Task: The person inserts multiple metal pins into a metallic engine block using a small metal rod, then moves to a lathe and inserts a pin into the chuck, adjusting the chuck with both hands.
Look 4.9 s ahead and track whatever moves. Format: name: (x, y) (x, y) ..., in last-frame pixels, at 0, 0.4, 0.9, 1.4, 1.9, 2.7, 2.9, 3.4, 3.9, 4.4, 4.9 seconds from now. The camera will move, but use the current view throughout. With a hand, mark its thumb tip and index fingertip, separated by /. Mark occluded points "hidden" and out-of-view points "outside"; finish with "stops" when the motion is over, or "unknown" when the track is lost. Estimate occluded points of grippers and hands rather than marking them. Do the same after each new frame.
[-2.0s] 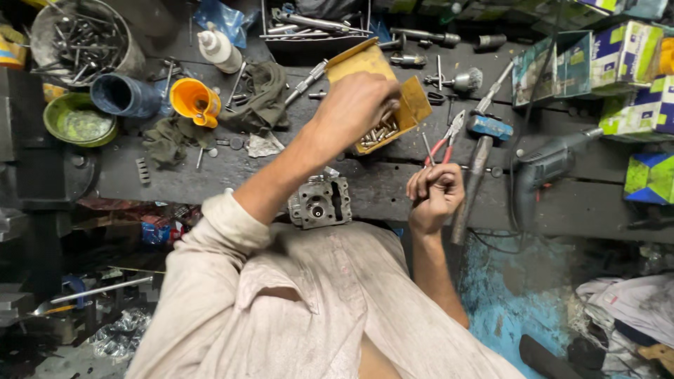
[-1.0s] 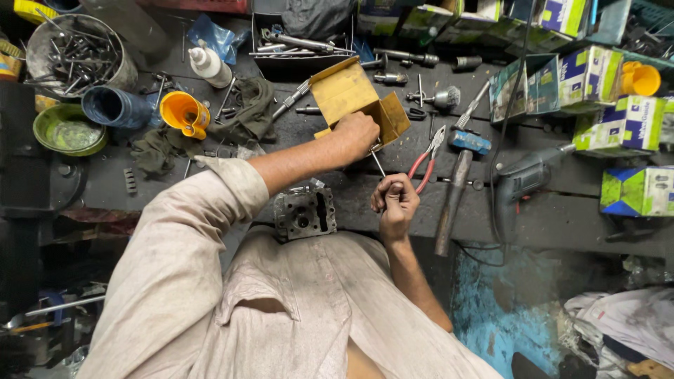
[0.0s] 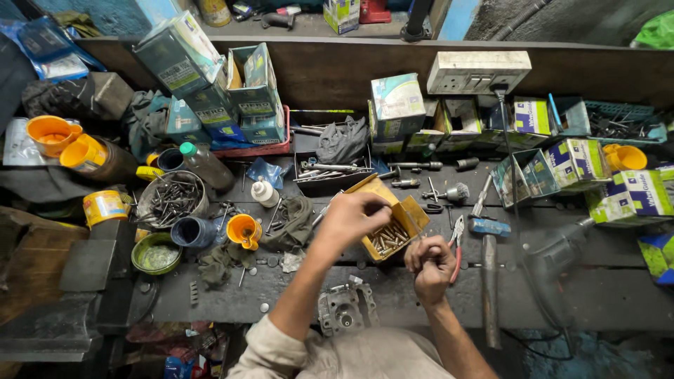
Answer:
thin steel valve rod: (390, 235) (375, 225) (366, 230) (366, 236) (368, 239) (365, 239) (367, 239) (373, 247) (362, 253) (441, 254) (421, 265)
small metal valve guide pin: hidden (347, 207) (340, 213) (341, 218) (341, 222) (338, 222) (345, 225) (357, 238) hidden hidden hidden
left hand: (385, 216)/(382, 211) (337, 205)/(344, 198) (326, 214)/(335, 206) (329, 219)/(336, 209) (334, 228)/(342, 218) (332, 224)/(345, 221) (340, 227)/(348, 228) (370, 241)/(372, 242) (326, 214)/(324, 216) (385, 211)/(388, 198) (388, 242)/(387, 239)
right hand: (433, 245)/(421, 254) (407, 247)/(391, 252) (395, 246)/(385, 257) (398, 254)/(386, 263) (399, 255)/(387, 266) (386, 243)/(384, 265) (389, 246)/(384, 264) (390, 253)/(390, 267) (389, 276)/(387, 283) (464, 275)/(450, 282) (441, 283)/(430, 289)

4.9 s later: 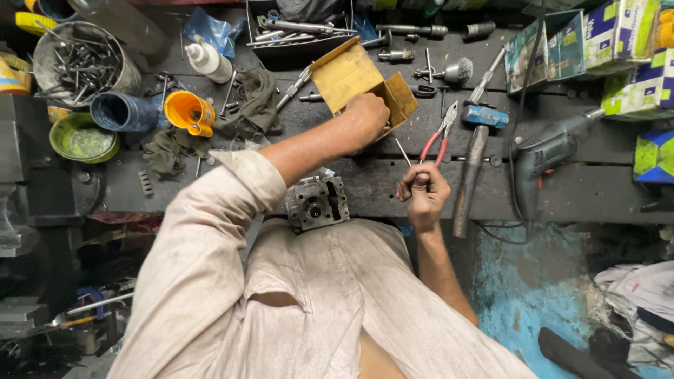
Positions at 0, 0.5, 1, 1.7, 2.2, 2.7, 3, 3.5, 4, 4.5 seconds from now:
thin steel valve rod: (404, 154) (411, 153) (399, 164) (359, 167) (368, 170) (370, 172) (347, 159) (334, 155) (341, 155) (341, 150)
small metal valve guide pin: hidden hidden (370, 149) (330, 149) (333, 159) (354, 158) (334, 146) (329, 148) (266, 95) hidden
left hand: (371, 126)/(371, 123) (373, 120)/(378, 113) (370, 156)/(375, 142) (330, 155)/(335, 144) (341, 169)/(346, 154) (359, 173)/(364, 147) (327, 146)/(338, 138) (335, 155)/(337, 153) (269, 95)/(269, 92) (277, 77)/(261, 81)
right hand: (423, 174)/(410, 179) (428, 175)/(416, 179) (433, 184)/(416, 198) (395, 181)/(382, 194) (407, 172)/(398, 196) (390, 169)/(375, 193) (363, 187)/(352, 184) (350, 181)/(345, 182) (357, 178)/(350, 186) (360, 166)/(352, 179)

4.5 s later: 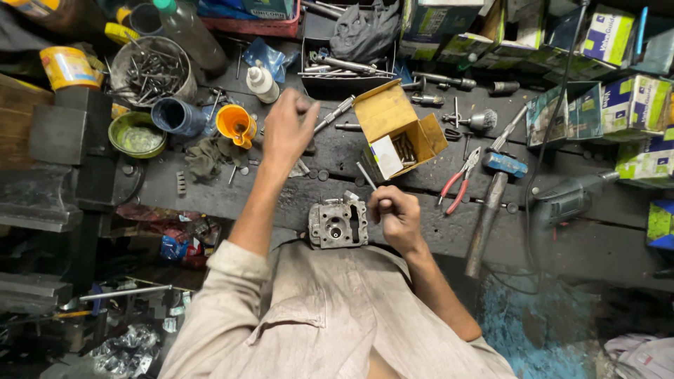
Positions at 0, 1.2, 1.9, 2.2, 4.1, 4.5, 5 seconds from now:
thin steel valve rod: (366, 177) hidden (416, 132) (333, 139) (398, 176) (392, 175) (379, 170)
grey cloth rag: (364, 33) (335, 125) (301, 115) (316, 157) (358, 47) (346, 43) (346, 43)
left hand: (316, 105)/(301, 107) (333, 113)/(311, 105) (282, 131)/(259, 97) (316, 146)/(316, 136) (344, 2)/outside (353, 148)/(359, 144) (347, 158)/(356, 151)
right hand: (382, 193)/(373, 204) (357, 138)/(345, 137) (422, 170)/(411, 158) (356, 168)/(349, 172) (411, 192)/(412, 200) (411, 192)/(405, 201) (397, 186)/(402, 197)

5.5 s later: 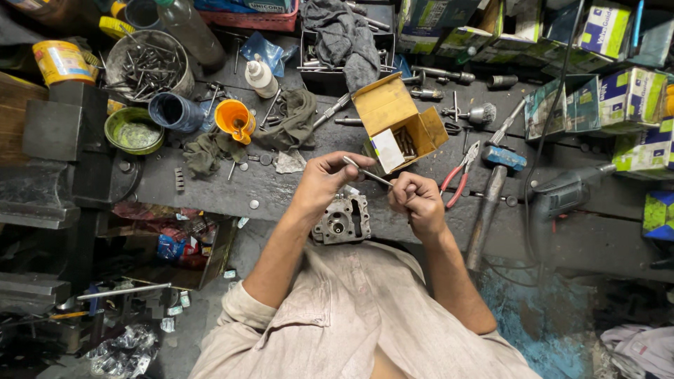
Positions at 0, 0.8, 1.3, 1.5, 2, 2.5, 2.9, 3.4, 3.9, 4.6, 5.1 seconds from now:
thin steel valve rod: (376, 177) (364, 180) (364, 180) (359, 177) (364, 163) (369, 147) (372, 161) (371, 161) (378, 181) (359, 162) (358, 164)
small metal valve guide pin: (352, 163) (356, 174) (352, 169) (340, 163) (355, 165) (350, 157) (346, 150) (341, 152) (344, 150) (348, 147) (379, 160)
left hand: (357, 168)/(367, 161) (365, 184)/(376, 183) (353, 172)/(358, 165) (355, 169)/(347, 166) (345, 162)/(365, 149) (320, 140)/(326, 122) (344, 154)/(352, 143) (342, 160)/(353, 146) (373, 181)/(374, 169) (352, 151)/(357, 145) (386, 167)/(395, 139)
right hand: (398, 190)/(403, 201) (380, 200)/(372, 203) (381, 191)/(366, 192) (382, 198)/(365, 191) (369, 171)/(385, 162) (370, 166)/(369, 156) (404, 176)/(390, 179) (405, 162)/(396, 174) (401, 172)/(383, 179) (370, 181)/(364, 178) (377, 161)/(401, 158)

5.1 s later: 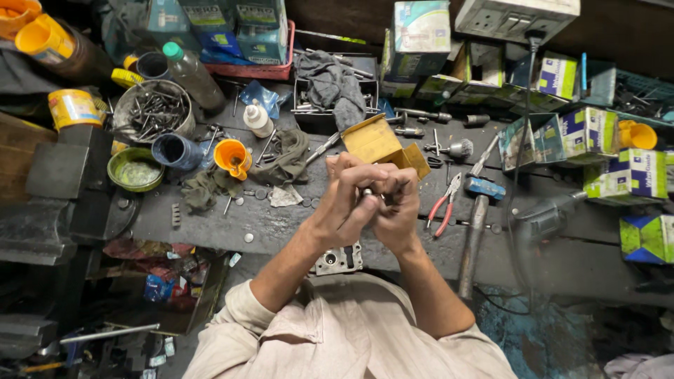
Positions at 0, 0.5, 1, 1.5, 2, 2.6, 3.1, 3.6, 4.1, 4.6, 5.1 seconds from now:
thin steel valve rod: (348, 197) (348, 199) (347, 201) (349, 205) (356, 212) (340, 197) (391, 185) (442, 174) hidden hidden hidden
small metal valve guide pin: (366, 193) (342, 195) (325, 197) (318, 203) (341, 207) (321, 177) (324, 180) (327, 183) hidden hidden hidden
cardboard valve guide box: (385, 156) (385, 156) (385, 156) (385, 156) (385, 156) (385, 156) (385, 156) (385, 156) (393, 178) (388, 175) (388, 173)
left hand: (373, 198)/(380, 173) (323, 170)/(324, 153) (331, 202)/(332, 192) (334, 208)/(337, 193) (345, 207)/(339, 189) (322, 182)/(322, 162) (351, 207)/(343, 180) (341, 188)/(337, 176) (377, 182)/(372, 172) (377, 200)/(379, 187) (375, 195)/(375, 184)
right hand: (366, 194)/(388, 191) (336, 184)/(335, 175) (368, 205)/(363, 218) (372, 203)/(372, 218) (366, 211)/(362, 223) (348, 207)/(356, 197) (355, 204)/(370, 198) (453, 174)/(464, 168) (376, 202)/(401, 182) (417, 211)/(416, 209) (414, 205)/(411, 202)

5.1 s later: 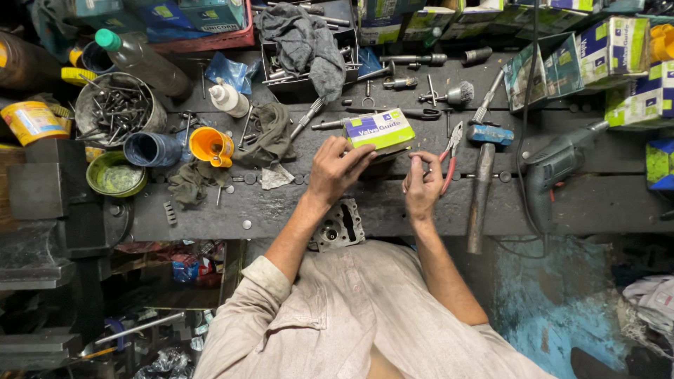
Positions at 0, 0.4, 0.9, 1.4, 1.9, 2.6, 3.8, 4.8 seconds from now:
cardboard valve guide box: (379, 134) (375, 135) (376, 135) (396, 159) (415, 145) outside outside hidden
metal engine cylinder head block: (337, 225) (337, 225) (337, 225) (337, 225) (337, 225) (337, 225) (333, 228) (355, 178)
left hand: (371, 158)/(369, 146) (372, 168)/(366, 149) (378, 168)/(346, 127) (348, 174)/(347, 162) (296, 162)/(297, 153) (243, 184)/(245, 177) (307, 220)/(302, 221) (313, 199)/(308, 185)
right hand: (416, 160)/(413, 157) (411, 160)/(409, 158) (415, 155)/(413, 150) (363, 189)/(413, 163) (415, 152)/(444, 138) outside (355, 220)/(361, 225) (383, 182)/(391, 160)

